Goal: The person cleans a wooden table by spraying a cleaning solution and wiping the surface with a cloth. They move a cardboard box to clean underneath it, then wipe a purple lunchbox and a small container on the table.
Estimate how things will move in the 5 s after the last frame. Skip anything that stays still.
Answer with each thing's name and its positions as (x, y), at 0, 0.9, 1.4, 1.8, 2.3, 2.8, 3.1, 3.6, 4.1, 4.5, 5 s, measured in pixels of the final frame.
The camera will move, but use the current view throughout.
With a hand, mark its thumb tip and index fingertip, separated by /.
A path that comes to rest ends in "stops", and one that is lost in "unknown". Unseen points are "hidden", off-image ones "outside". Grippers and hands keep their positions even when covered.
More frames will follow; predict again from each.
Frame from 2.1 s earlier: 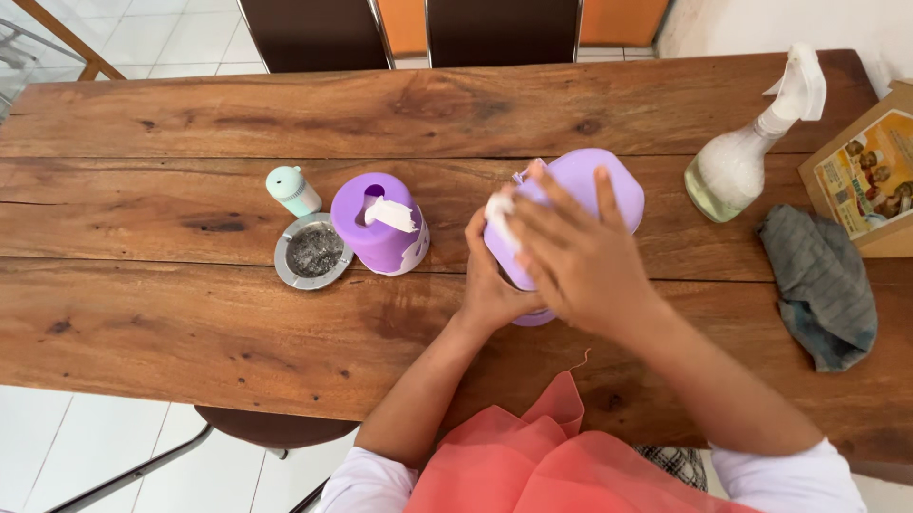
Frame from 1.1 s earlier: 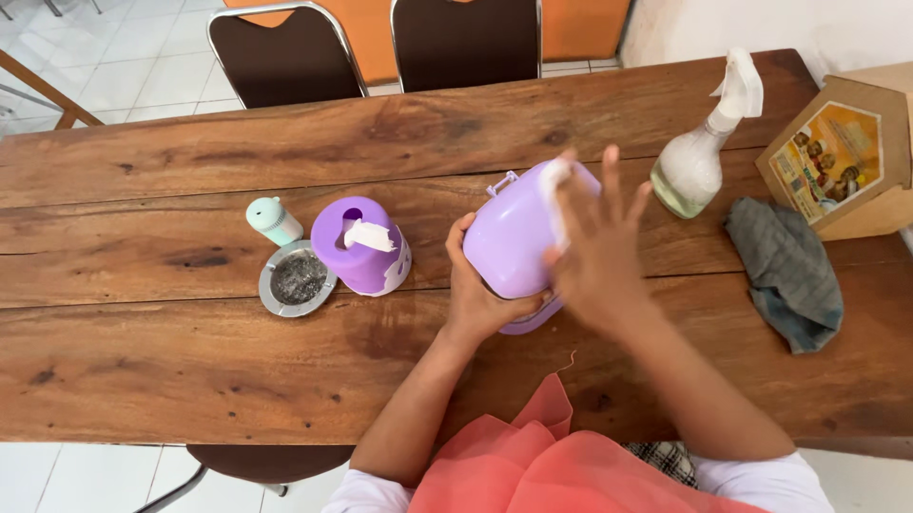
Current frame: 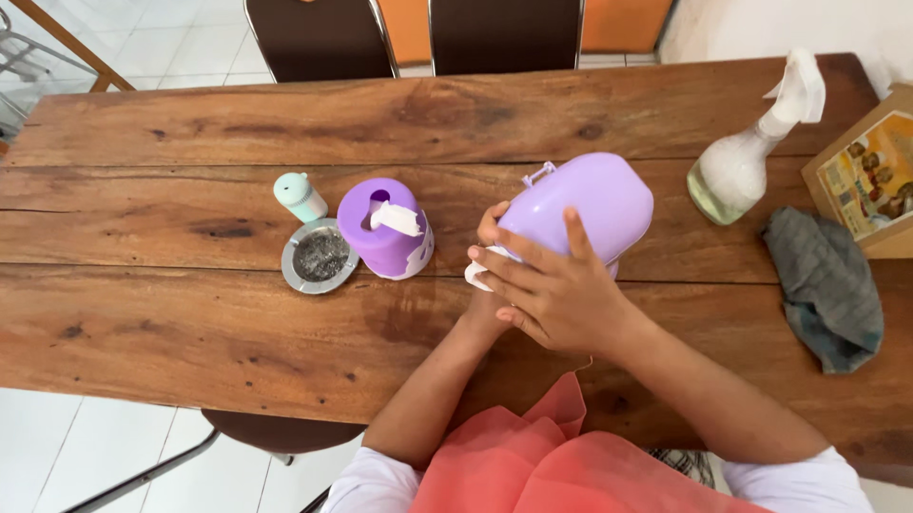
lavender lidded plastic container: (573, 225) (576, 229) (583, 245) (576, 258) (589, 261) (578, 263) (572, 255) (565, 268) (562, 261) (562, 262) (570, 262)
crumpled white tissue: (482, 269) (526, 268) (719, 198) (695, 212) (684, 216) (701, 212) (639, 275) (570, 239) (611, 278) (617, 267) (633, 266)
left hand: (562, 269)/(512, 202) (570, 293)/(505, 203) (564, 298)/(515, 192) (515, 297)/(503, 174) (627, 249)/(598, 191) (580, 228)/(597, 211) (563, 219)/(582, 156) (547, 203)/(579, 166) (556, 212)/(580, 166) stops
right hand: (506, 298)/(484, 270) (544, 282)/(538, 272) (718, 217)/(719, 189) (705, 221)/(695, 201) (697, 220)/(685, 205) (717, 218)/(702, 202) (655, 308)/(646, 280) (592, 246)/(568, 230) (615, 294)/(605, 273) (622, 286)/(610, 260) (640, 265)/(639, 254)

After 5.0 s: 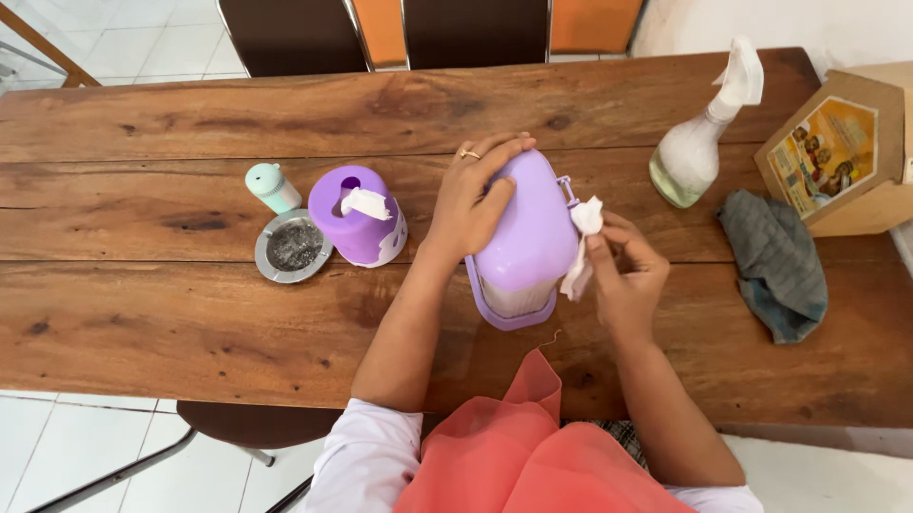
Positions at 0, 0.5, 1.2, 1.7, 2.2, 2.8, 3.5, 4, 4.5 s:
lavender lidded plastic container: (521, 235) (523, 231) (525, 227) (525, 227) (527, 226) (541, 223) (549, 222) (547, 219) (542, 219)
crumpled white tissue: (583, 239) (584, 268) (593, 250) (585, 275) (575, 290) (558, 295) (591, 261) (564, 272) (567, 269)
left hand: (506, 184)/(527, 144) (509, 182)/(529, 141) (511, 185)/(529, 137) (510, 181)/(527, 135) (510, 181)/(528, 134) (517, 180)/(510, 133) stops
right hand: (590, 238)/(589, 228) (582, 243)/(596, 244) (579, 218)/(590, 217) (584, 243)/(600, 245) (579, 258)/(597, 263) (576, 264)/(590, 276) (604, 255)/(620, 247) (573, 266)/(575, 267) (572, 261)/(577, 260)

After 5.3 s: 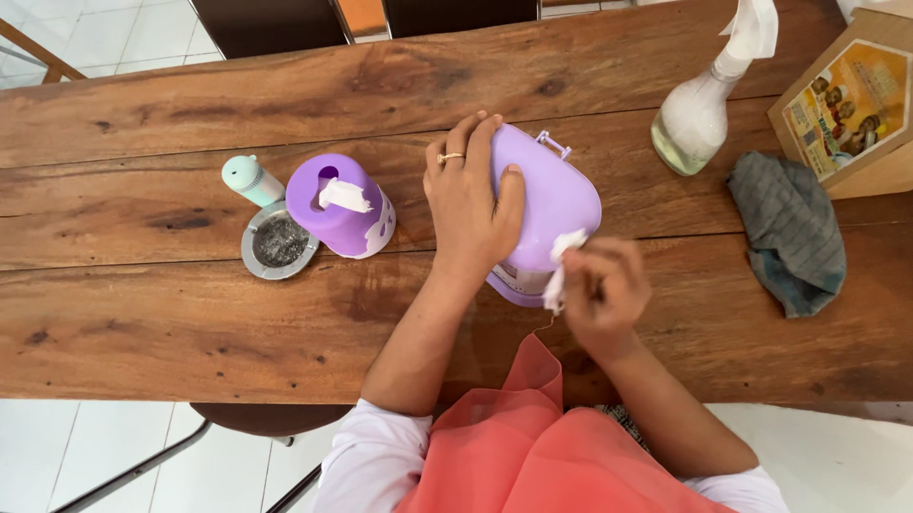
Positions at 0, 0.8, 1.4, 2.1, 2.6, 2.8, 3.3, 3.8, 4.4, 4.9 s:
lavender lidded plastic container: (538, 211) (537, 214) (517, 221) (569, 221) (571, 211) (567, 209) (563, 210) (563, 214) (563, 211) (564, 206)
crumpled white tissue: (562, 265) (562, 277) (625, 288) (633, 244) (590, 254) (622, 237) (610, 238) (631, 238) (642, 276) (593, 277)
left hand: (510, 170)/(493, 117) (510, 166)/(491, 113) (473, 157)/(479, 118) (554, 179)/(532, 124) (595, 187)/(579, 121) (593, 187)/(573, 117) (594, 186)/(569, 115) (593, 187)/(570, 120) (589, 186)/(565, 119) (588, 187)/(561, 119)
right hand: (564, 254)/(569, 251) (576, 255)/(582, 256) (637, 263)/(634, 249) (643, 235)/(656, 227) (602, 253)/(603, 252) (622, 240)/(623, 233) (616, 252)/(612, 238) (642, 218)/(651, 213) (655, 242)/(661, 236) (608, 231)/(628, 227)

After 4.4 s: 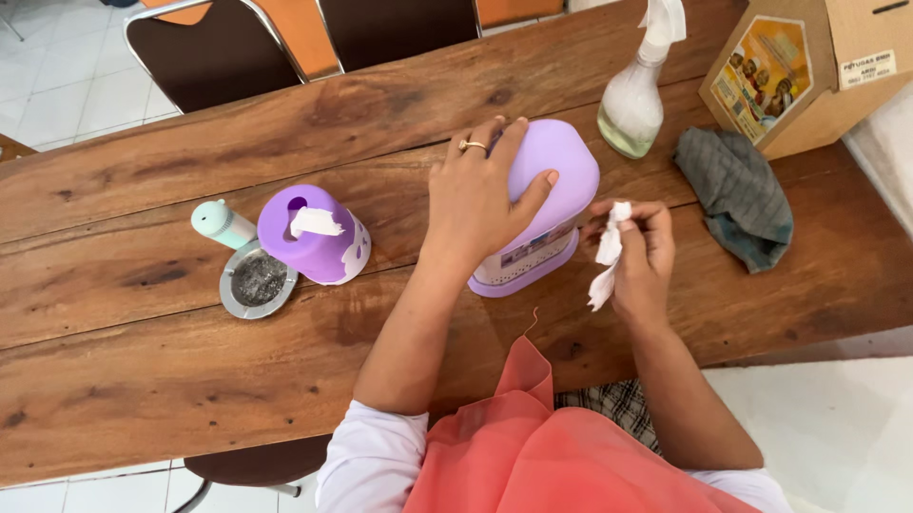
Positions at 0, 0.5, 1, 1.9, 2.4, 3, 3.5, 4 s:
lavender lidded plastic container: (529, 204) (529, 199) (524, 194) (522, 194) (522, 198) (552, 198) stops
crumpled white tissue: (609, 254) (567, 262) (569, 254) (562, 264) (575, 258) (621, 252) (608, 259) (605, 256)
left hand: (548, 178)/(518, 123) (547, 179)/(514, 123) (545, 174)/(502, 120) (542, 176)/(502, 119) (522, 203)/(509, 133) (567, 204)/(533, 143) (572, 209)/(532, 144) (573, 210)/(531, 146)
right hand: (615, 221)/(620, 215) (573, 219)/(590, 212) (572, 211)/(588, 214) (566, 213)/(584, 214) (574, 214)/(590, 217) (614, 208)/(617, 206) (606, 209)/(624, 210) (608, 206)/(624, 212)

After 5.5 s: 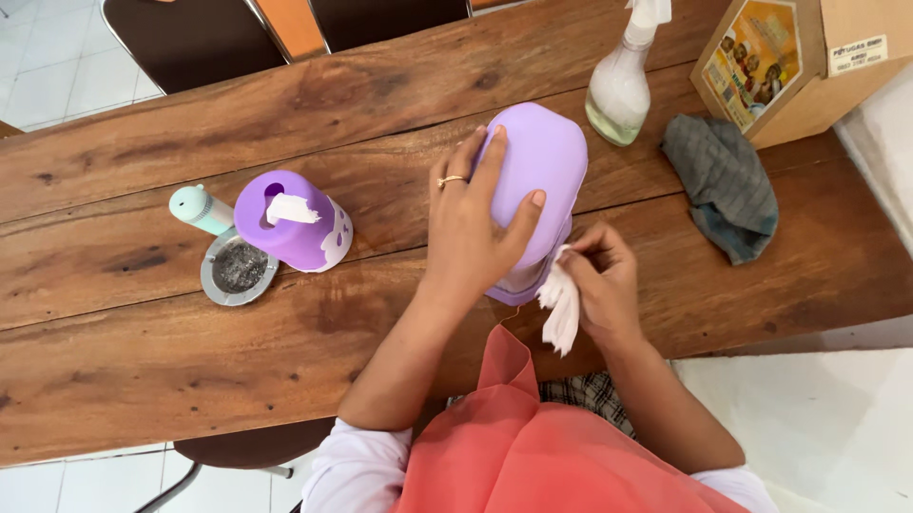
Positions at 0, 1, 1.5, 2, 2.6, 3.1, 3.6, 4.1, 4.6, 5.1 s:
crumpled white tissue: (559, 299) (585, 219) (486, 228) (493, 198) (501, 161) (491, 179) (490, 168) (492, 189) (511, 224) (483, 167)
left hand: (535, 196)/(497, 131) (454, 229)/(441, 133) (521, 276)/(470, 176) (528, 270)/(492, 178) (527, 282)/(485, 173) stops
right hand: (563, 252)/(577, 246) (575, 201)/(611, 184) (464, 270)/(458, 183) (480, 252)/(461, 243) (471, 174)/(468, 162) (464, 191)/(456, 185) (471, 183)/(457, 185) (471, 205)/(455, 195) (525, 270)/(497, 265) (493, 186)/(462, 158)

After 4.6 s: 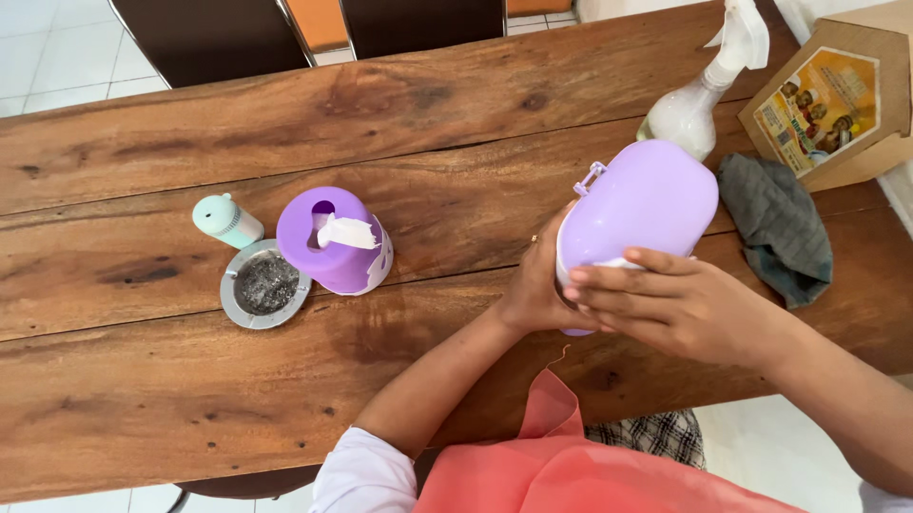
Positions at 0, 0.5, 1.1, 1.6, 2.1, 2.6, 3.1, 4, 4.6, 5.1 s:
lavender lidded plastic container: (633, 225) (625, 236) (638, 232) (669, 243) (666, 242) (675, 239) (669, 237) (664, 237) (654, 245) (647, 246)
crumpled white tissue: (611, 265) (597, 206) (639, 285) (703, 279) (674, 306) (680, 301) (675, 308) (656, 328) (681, 279) (647, 306)
left hand: (610, 323)/(574, 204) (615, 321)/(579, 204) (620, 318)/(585, 203) (602, 296)/(567, 188) (660, 240)/(680, 214) (677, 246)/(686, 218) (677, 246)/(681, 215) (682, 243)/(681, 210) (665, 184)/(683, 164) (657, 204)/(678, 172)
right hand: (624, 317)/(594, 309) (613, 229)/(569, 192) (645, 304)/(619, 297) (717, 265)/(713, 250) (675, 272)/(677, 267) (682, 266)/(688, 265) (679, 277)/(686, 276) (659, 302)/(669, 301) (644, 311)/(671, 291) (621, 322)/(624, 317)

